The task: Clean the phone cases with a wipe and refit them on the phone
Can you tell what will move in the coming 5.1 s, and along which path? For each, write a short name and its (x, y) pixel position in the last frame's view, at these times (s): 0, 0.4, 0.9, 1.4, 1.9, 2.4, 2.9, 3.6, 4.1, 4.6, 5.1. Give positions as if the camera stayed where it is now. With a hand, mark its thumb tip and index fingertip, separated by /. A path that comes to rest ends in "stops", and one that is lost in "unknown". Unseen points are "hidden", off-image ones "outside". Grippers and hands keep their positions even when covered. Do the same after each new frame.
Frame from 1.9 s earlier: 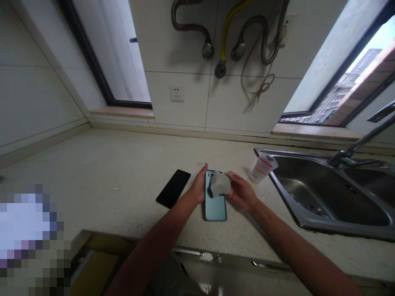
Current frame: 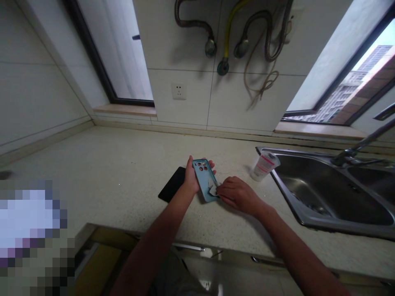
light blue cartoon phone case: (206, 180) (218, 192) (220, 198) (211, 185) (210, 184) (217, 198) (219, 195) (217, 185) (217, 189) (218, 193) (216, 186)
small white wipe: (213, 188) (218, 172) (219, 173) (207, 193) (214, 190) (218, 179) (234, 173) (223, 172) (233, 163) (212, 174) (215, 176)
left hand: (192, 157)/(204, 160) (208, 163)/(222, 167) (214, 164)/(228, 172) (201, 160)/(214, 165) (199, 160)/(211, 164) (213, 164)/(224, 174) (226, 173)/(223, 171) (213, 163)/(222, 168) (213, 164)/(225, 171) (206, 161)/(226, 171) (206, 158)/(224, 166)
right hand: (219, 196)/(216, 196) (221, 179)/(216, 177) (218, 180)/(212, 178) (210, 202)/(204, 203) (215, 192)/(218, 195) (222, 175)/(219, 175) (235, 165)/(234, 169) (220, 175)/(222, 171) (232, 166)/(234, 162) (217, 183)/(209, 177) (219, 181)/(215, 181)

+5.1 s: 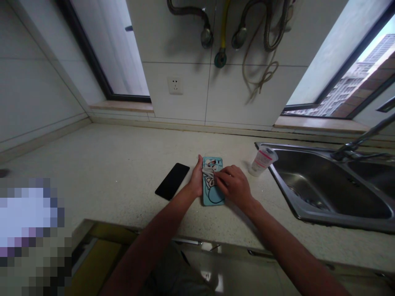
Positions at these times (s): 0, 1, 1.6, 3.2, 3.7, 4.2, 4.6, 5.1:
light blue cartoon phone case: (213, 182) (216, 189) (206, 173) (216, 187) (219, 190) (213, 180) (209, 175) (206, 172)
small white wipe: (211, 172) (214, 168) (198, 190) (203, 179) (221, 160) (227, 169) (219, 165) (218, 181)
left hand: (202, 154)/(221, 162) (208, 159)/(227, 171) (191, 155)/(210, 158) (207, 159)/(222, 164) (215, 163)/(234, 172) (205, 157)/(222, 160) (198, 156)/(213, 156) (193, 155)/(205, 155)
right hand: (215, 177)/(212, 176) (218, 174)/(211, 167) (203, 204)/(202, 203) (210, 181)/(208, 179) (229, 163)/(226, 164) (227, 165)/(225, 168) (220, 173)/(220, 178) (220, 182)/(226, 189)

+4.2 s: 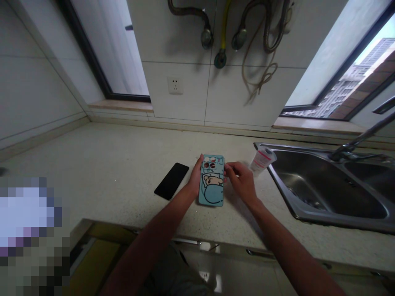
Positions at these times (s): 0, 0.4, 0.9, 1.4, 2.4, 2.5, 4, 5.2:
light blue cartoon phone case: (212, 180) (206, 175) (202, 172) (199, 168) (205, 171) (204, 172) (221, 197) (238, 197)
small white wipe: (226, 169) (219, 165) (218, 181) (213, 195) (218, 177) (218, 178) (219, 169) (223, 174)
left hand: (205, 157)/(221, 160) (198, 156)/(212, 156) (192, 155)/(204, 155) (192, 155)/(204, 154) (219, 165)/(208, 158) (220, 166)/(207, 160) (226, 180)/(226, 181) (187, 177)/(177, 166)
right hand: (227, 165)/(224, 168) (220, 173)/(220, 178) (219, 182)/(226, 189) (213, 190)/(217, 195) (221, 171)/(222, 169) (221, 170)/(221, 168) (222, 169)/(220, 167) (224, 172)/(223, 173)

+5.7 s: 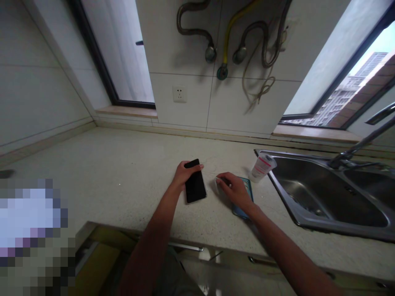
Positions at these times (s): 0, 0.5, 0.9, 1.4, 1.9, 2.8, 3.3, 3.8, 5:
white smartphone with black screen: (194, 181) (200, 177) (204, 175) (214, 186) (216, 187) (215, 186) (208, 177) (216, 187) (212, 182)
small white wipe: (217, 183) (216, 186) (219, 189) (224, 164) (211, 170) (223, 167) (206, 194) (224, 165) (213, 178)
right hand: (218, 180)/(216, 180) (214, 181)/(212, 184) (216, 177)/(215, 181) (225, 173)/(222, 168) (211, 187)/(204, 175) (224, 177)/(218, 173) (212, 200)/(206, 202) (225, 175)/(220, 169) (221, 179)/(217, 174)

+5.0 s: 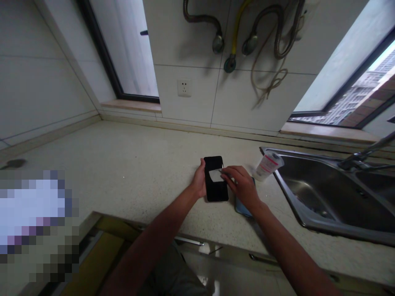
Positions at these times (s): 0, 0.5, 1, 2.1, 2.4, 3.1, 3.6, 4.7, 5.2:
white smartphone with black screen: (215, 179) (219, 188) (219, 195) (207, 173) (211, 176) (213, 191) (217, 190) (215, 189) (215, 186)
small white wipe: (216, 175) (229, 166) (220, 174) (218, 182) (220, 176) (218, 167) (215, 168) (218, 166) (211, 173)
left hand: (203, 159)/(223, 164) (211, 162)/(234, 175) (212, 164)/(235, 177) (194, 157)/(212, 156) (198, 159)/(216, 161) (212, 161)/(224, 174) (213, 163)/(224, 164) (210, 160)/(224, 159) (206, 158)/(220, 159)
right hand: (225, 176)/(220, 171) (237, 166)/(234, 164) (223, 176)/(217, 168) (223, 191)/(215, 189) (222, 179)/(219, 175) (221, 176)/(216, 169) (220, 176)/(216, 165) (221, 177)/(218, 164) (214, 185)/(209, 172)

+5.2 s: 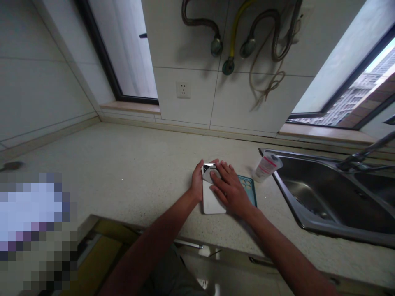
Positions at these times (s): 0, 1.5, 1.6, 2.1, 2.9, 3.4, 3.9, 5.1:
white smartphone with black screen: (214, 188) (211, 186) (212, 186) (213, 188) (211, 186) (206, 178) (204, 179) (213, 189)
small white wipe: (210, 175) (208, 186) (205, 191) (202, 182) (211, 178) (204, 193) (218, 184) (218, 171)
left hand: (205, 160)/(219, 160) (201, 160)/(214, 161) (201, 160)/(213, 161) (204, 160)/(216, 163) (201, 160)/(214, 161) (193, 159)/(206, 156) (189, 159)/(202, 154) (204, 160)/(219, 161)
right hand: (213, 187)/(208, 173) (214, 190)/(210, 189) (212, 195)/(207, 193) (209, 195)/(203, 185) (217, 184)/(212, 180) (205, 210)/(202, 207) (220, 196)/(217, 192) (221, 177)/(220, 163)

